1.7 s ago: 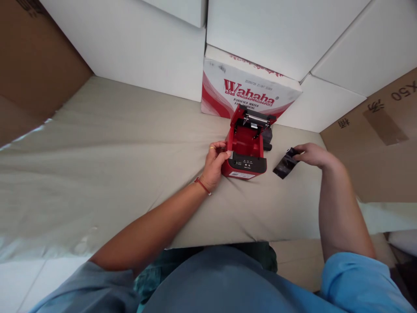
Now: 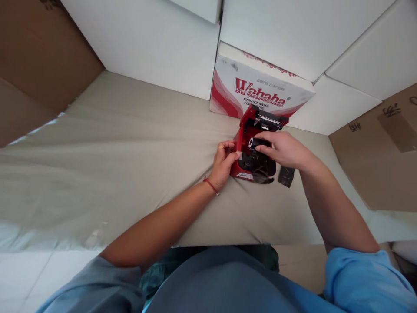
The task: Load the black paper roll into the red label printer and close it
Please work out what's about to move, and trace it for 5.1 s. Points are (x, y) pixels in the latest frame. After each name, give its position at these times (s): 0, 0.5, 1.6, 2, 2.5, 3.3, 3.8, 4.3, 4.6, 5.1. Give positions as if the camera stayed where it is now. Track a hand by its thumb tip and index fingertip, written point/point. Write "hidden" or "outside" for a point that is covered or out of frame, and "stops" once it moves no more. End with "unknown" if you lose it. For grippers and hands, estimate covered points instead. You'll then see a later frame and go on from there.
black paper roll: (260, 145) (254, 146) (251, 147) (253, 149) (255, 149) hidden hidden hidden hidden hidden
left hand: (238, 153)/(231, 147) (239, 153)/(232, 147) (238, 151)/(234, 146) (246, 166)/(252, 160) (248, 176)/(260, 175) (250, 175)/(266, 176) (249, 176)/(265, 176) (235, 156)/(229, 145) (238, 154)/(232, 141) (235, 156)/(229, 139)
right hand: (256, 147)/(249, 141) (252, 148)/(247, 145) (256, 143)/(252, 144) (261, 156)/(250, 152) (282, 141)/(275, 138) (280, 156)/(262, 154) (270, 165)/(260, 154) (260, 183)/(252, 170) (261, 182)/(253, 170) (262, 176)/(253, 169)

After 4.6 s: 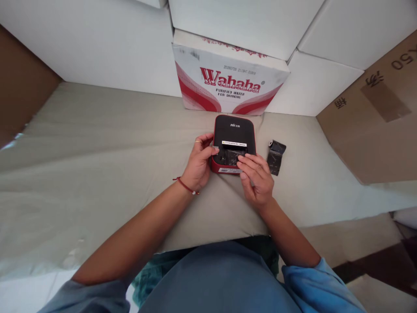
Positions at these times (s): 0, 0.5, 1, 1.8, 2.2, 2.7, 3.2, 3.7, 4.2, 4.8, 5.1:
red and black label printer: (235, 143) (235, 144) (235, 139) (234, 140) (235, 139) (236, 140) (236, 139) (235, 137) stops
black paper roll: (277, 150) (277, 150) (277, 150) (277, 150) (277, 150) (275, 151) (310, 128) (228, 135) (229, 137) (228, 140) (228, 140)
black paper roll: hidden hidden (229, 145) (231, 139) (279, 133) (257, 139) stops
left hand: (217, 149)/(210, 137) (215, 152)/(207, 135) (218, 150)/(208, 139) (219, 150)/(208, 139) (218, 149)/(209, 139) (218, 149)/(209, 139) (218, 149)/(209, 139) (229, 161)/(224, 146) (237, 168)/(236, 159) (237, 169)/(243, 162) (238, 169)/(245, 160)
right hand: (243, 175)/(232, 164) (242, 169)/(232, 163) (245, 141)/(237, 143) (242, 141)/(240, 133) (285, 133)/(282, 132) (278, 148)/(277, 142) (303, 136)/(300, 126) (240, 136)/(234, 131) (233, 140)/(234, 137) (262, 104)/(258, 101) (259, 111)/(254, 103)

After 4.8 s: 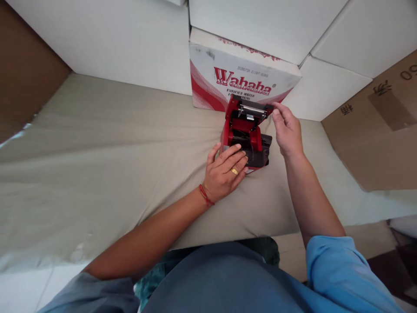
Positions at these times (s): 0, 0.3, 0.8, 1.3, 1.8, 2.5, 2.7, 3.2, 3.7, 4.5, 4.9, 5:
black paper roll: (241, 139) (241, 139) (241, 139) hidden hidden hidden hidden (244, 131) (235, 139) (280, 149) (266, 158) (266, 158)
black paper roll: (267, 143) (267, 143) (267, 143) (267, 143) (267, 143) (267, 143) (267, 143) (267, 143) (267, 143) (267, 143) (277, 129) (299, 119)
left hand: (244, 170)/(251, 163) (245, 170)/(253, 161) (244, 170)/(254, 166) (244, 172)/(254, 168) (225, 143)/(217, 131) (223, 145)/(217, 133) (223, 145)/(215, 135) (222, 147)/(216, 140) stops
right hand: (273, 106)/(267, 103) (270, 113)/(264, 105) (272, 127)/(256, 127) (251, 152)/(243, 139) (250, 148)/(239, 136) (249, 169)/(240, 165) (247, 170)/(239, 163) (259, 145)/(249, 147) (234, 142)/(236, 143) (283, 146)/(277, 140) (278, 132)/(276, 124) (298, 126)/(294, 117)

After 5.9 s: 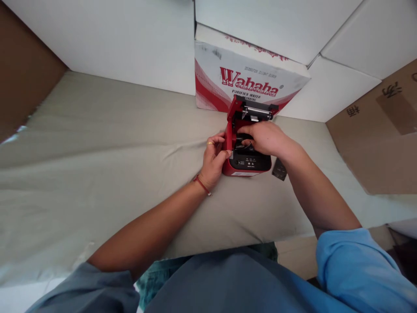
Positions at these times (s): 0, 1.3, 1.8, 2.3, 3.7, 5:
black paper roll: (280, 169) (280, 169) (280, 169) (280, 169) (280, 169) (286, 156)
black paper roll: (246, 140) (246, 147) (246, 147) hidden (245, 147) (274, 149)
left hand: (229, 151)/(222, 143) (243, 175)/(252, 170) (243, 172)/(253, 171) (226, 156)/(220, 141) (232, 152)/(223, 140) (231, 151)/(224, 141)
right hand: (244, 142)/(235, 136) (276, 151)/(263, 144) (291, 125)/(258, 125) (270, 152)/(254, 148) (251, 147)/(243, 148) (288, 150)/(284, 140)

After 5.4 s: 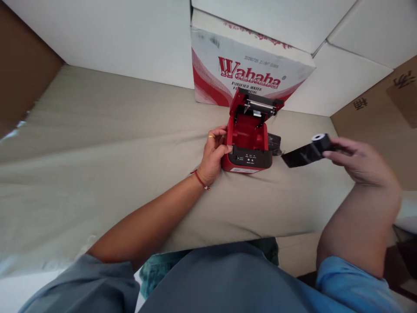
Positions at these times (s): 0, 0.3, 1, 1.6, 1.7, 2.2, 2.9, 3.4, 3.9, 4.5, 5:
red and black label printer: (250, 136) (249, 136) (250, 137) (249, 136) (249, 136) (251, 138) (252, 144) (250, 146) (251, 144) (249, 145) (249, 139)
black paper roll: (320, 146) (290, 137) (244, 138) (247, 142) (247, 142) (247, 142) hidden hidden hidden hidden (252, 142)
left hand: (231, 147)/(223, 136) (231, 147)/(223, 136) (231, 149)/(224, 136) (238, 158)/(227, 135) (242, 162)/(227, 134) (246, 164)/(229, 138) (245, 163)/(228, 138) (246, 164)/(229, 138) (231, 153)/(227, 138) stops
right hand: (316, 152)/(315, 144) (290, 149)/(279, 139) (251, 134)/(243, 129) (254, 178)/(245, 164) (250, 178)/(243, 163) (252, 182)/(244, 168) (288, 136)/(257, 138) (265, 156)/(253, 142) (259, 184)/(251, 170) (258, 179)/(248, 171) (259, 144)/(251, 143)

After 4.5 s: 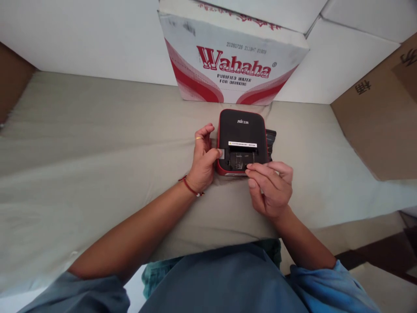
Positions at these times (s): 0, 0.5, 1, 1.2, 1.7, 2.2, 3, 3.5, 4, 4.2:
black paper roll: hidden (239, 141) (271, 131) (286, 126) (288, 137) stops
black paper roll: (270, 138) (270, 138) (270, 138) (270, 138) (270, 138) (305, 118) (241, 136) (239, 140) stops
left hand: (221, 148)/(213, 131) (220, 151)/(213, 135) (221, 149)/(214, 133) (221, 149)/(214, 133) (221, 149)/(215, 133) (222, 149)/(216, 134) (223, 150)/(217, 135) (223, 150)/(217, 134) (240, 162)/(220, 134) (238, 162)/(220, 134)
right hand: (251, 180)/(240, 172) (251, 141)/(243, 140) unknown

